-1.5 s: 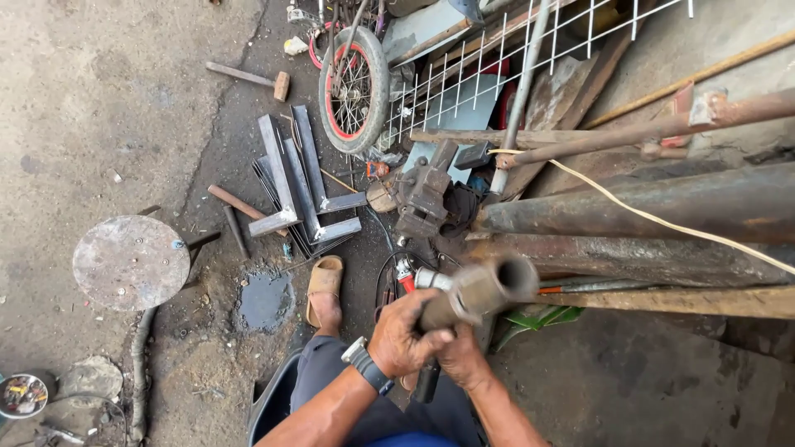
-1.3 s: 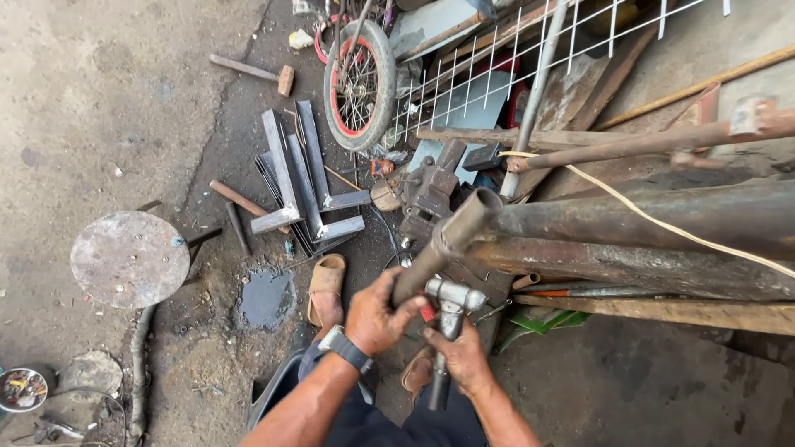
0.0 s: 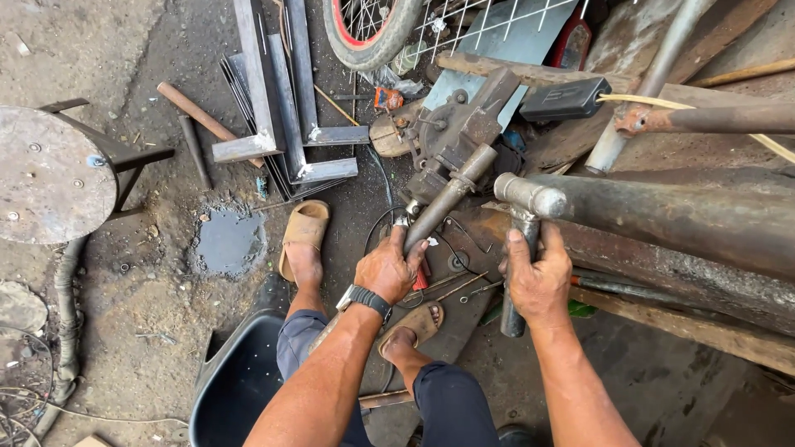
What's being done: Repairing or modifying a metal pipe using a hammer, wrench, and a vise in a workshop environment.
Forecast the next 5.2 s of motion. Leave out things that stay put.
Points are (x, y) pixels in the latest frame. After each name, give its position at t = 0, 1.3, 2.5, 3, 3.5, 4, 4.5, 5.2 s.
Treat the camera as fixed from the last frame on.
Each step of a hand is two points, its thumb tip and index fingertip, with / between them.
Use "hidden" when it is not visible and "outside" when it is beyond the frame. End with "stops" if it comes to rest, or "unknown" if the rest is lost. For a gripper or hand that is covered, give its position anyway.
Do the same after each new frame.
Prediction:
long dark steel pipe: (400, 248) (407, 253) (405, 246) (408, 250) (404, 249) (406, 248) (395, 310) (401, 397)
silver ball-peen hammer: (524, 236) (510, 232) (532, 231) (500, 241) (528, 242) (501, 237) (521, 353) (528, 401)
split metal ring: (462, 183) (454, 189) (460, 178) (454, 195) (457, 181) (455, 183) (467, 153) (493, 103)
left hand: (423, 243)/(407, 238) (426, 253)/(408, 252) (421, 247)/(402, 251) (417, 246)/(402, 252) (416, 238)/(406, 245) (405, 230)/(400, 245) (414, 242)/(416, 279) (459, 232)/(467, 250)
right hand: (514, 229)/(514, 242) (494, 221)/(511, 224) (519, 220)/(531, 224) (485, 215)/(502, 227) (519, 225)/(526, 243) (487, 209)/(495, 224) (502, 342)/(529, 333) (508, 409)/(521, 401)

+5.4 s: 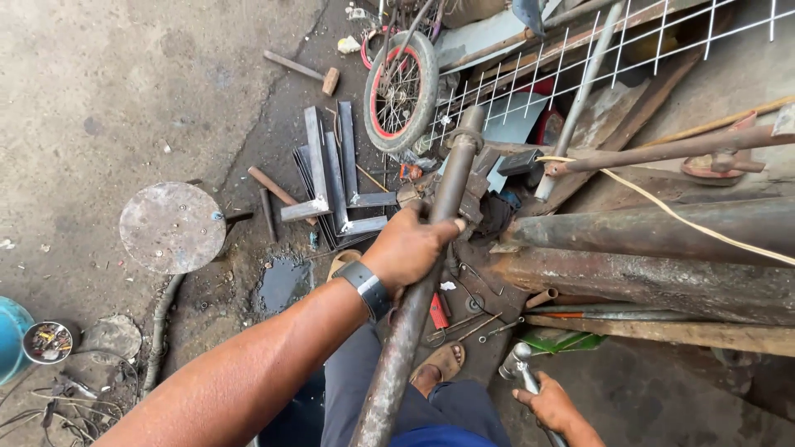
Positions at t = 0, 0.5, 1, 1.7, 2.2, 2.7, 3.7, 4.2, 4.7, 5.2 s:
long dark steel pipe: (420, 292) (413, 262) (421, 267) (422, 259) (418, 270) (288, 280) (8, 93) outside outside outside
silver ball-peen hammer: (532, 387) (536, 389) (520, 315) (530, 252) (505, 277) (505, 326) (393, 158) (340, 78) (234, 76) (224, 79)
split metal ring: (466, 138) (478, 153) (466, 220) (460, 217) (458, 224) (291, 274) (37, 121) outside outside outside
left hand: (463, 225)/(436, 210) (436, 253)/(422, 224) (433, 274)/(420, 266) (434, 266)/(422, 256) (428, 271)/(414, 264) (314, 284)/(303, 268) (61, 87)/(55, 95) outside outside outside
right hand: (513, 391)/(531, 378) (520, 397)/(534, 385) (506, 313)/(523, 305) (511, 243)/(522, 241) (488, 259)/(497, 268) (487, 320)/(493, 321) (216, 93)/(217, 95) (297, 55)/(321, 57) (180, 27)/(216, 40) (201, 49)/(220, 57)

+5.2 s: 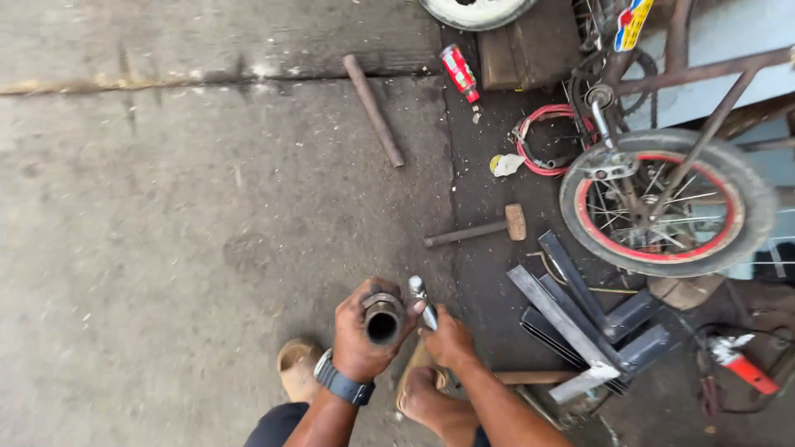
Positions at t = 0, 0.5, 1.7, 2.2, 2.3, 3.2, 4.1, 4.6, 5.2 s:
long dark steel pipe: (383, 318) (352, 235) (421, 254) (428, 263) stops
silver ball-peen hammer: (427, 313) (388, 277) (393, 284) stops
split metal ring: (383, 304) (331, 206) (331, 200) (326, 210) (326, 205) (348, 192) (352, 194) (349, 196) (358, 181)
orange-brown rusty pipe: (532, 377) (532, 377) (532, 377) (532, 377) (532, 377) (532, 359) (499, 355) stops
left hand: (420, 302)/(397, 300) (364, 199)/(349, 203) (333, 183)/(332, 191) (335, 179)/(330, 204) (335, 183)/(330, 195) (344, 183)/(347, 191) (354, 187)/(351, 192) (350, 189)/(352, 193) (364, 167)/(362, 175)
right hand: (423, 326)/(434, 311) (366, 293)/(370, 259) (450, 279)/(456, 265) (644, 325)/(657, 326) (623, 353)/(632, 353) (517, 359)/(513, 353) (463, 351)/(469, 360) (467, 352)/(469, 365) (471, 353)/(469, 366)

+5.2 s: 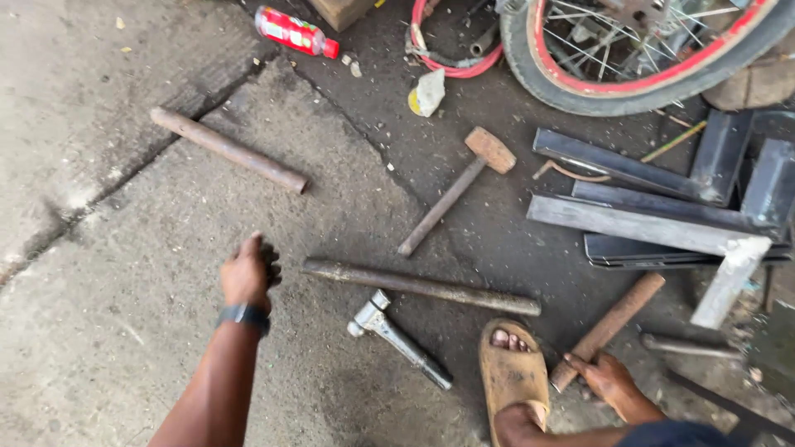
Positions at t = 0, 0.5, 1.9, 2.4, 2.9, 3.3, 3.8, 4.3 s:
split metal ring: (266, 256) hidden (287, 249) (309, 235) (348, 304) (348, 298) (341, 269) (328, 272)
short rusty pipe: (229, 149) (229, 150) (440, 250) (406, 263) (379, 305) (362, 292) (318, 283) (323, 278)
orange-brown rusty pipe: (609, 329) (594, 348) stops
left hand: (258, 234)/(268, 244) (292, 167)/(284, 192) (265, 250)/(296, 231) (294, 251)/(316, 212) (364, 343)/(334, 265) (375, 326)/(313, 257) (343, 288)/(312, 250) (345, 289)/(305, 246)
right hand: (565, 352)/(576, 369) (582, 391)/(576, 385) (464, 274)/(445, 221) (448, 293)/(429, 244) (414, 328)/(389, 280) (336, 296)/(320, 254) (360, 274)/(344, 242) (340, 271)/(336, 242)

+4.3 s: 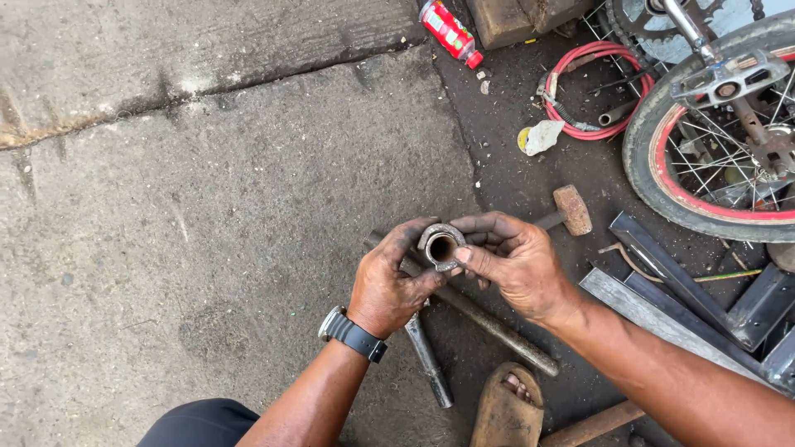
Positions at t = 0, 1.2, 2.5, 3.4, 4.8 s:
split metal ring: (441, 247) (437, 259) (445, 265) (442, 257) (452, 254)
short rusty pipe: (441, 251) (435, 262) (443, 268) (441, 259) (451, 256)
rusty small sledgehammer: (547, 222) (547, 222) (547, 222) (562, 234) (550, 263)
left hand: (451, 269)/(431, 216) (451, 275)/(435, 229) (461, 295)/(437, 232) (460, 286)/(434, 227) (468, 287)/(444, 226)
right hand: (455, 252)/(458, 224) (458, 260)/(458, 241) (509, 219)/(511, 218) (525, 247)/(531, 240) (551, 294)/(553, 257)

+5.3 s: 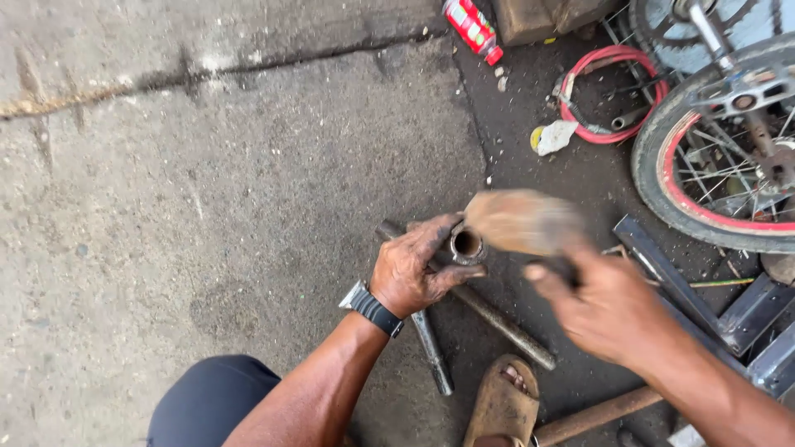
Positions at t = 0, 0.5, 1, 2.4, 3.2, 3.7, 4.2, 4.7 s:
split metal ring: (467, 243) (465, 238) (452, 238) (454, 242) (458, 246) (461, 235) (468, 247) (469, 246)
short rusty pipe: (466, 245) (461, 242) (449, 241) (453, 243) (459, 247) (462, 235) (468, 247) (469, 248)
rusty small sledgehammer: (540, 242) (545, 219) (563, 282) stops
left hand: (478, 274)/(460, 218) (478, 270)/(463, 210) (469, 267)/(449, 211) (466, 272)/(444, 220) (439, 244)/(457, 212) (482, 273)/(451, 202) (490, 271)/(463, 214) (489, 270)/(463, 218)
right hand: (547, 271)/(549, 239) (542, 247)/(547, 238) (476, 269)/(477, 221) (471, 242)/(474, 239) (477, 245)/(471, 268) (475, 230)/(469, 251) (510, 237)/(496, 259) (506, 278)/(507, 257)

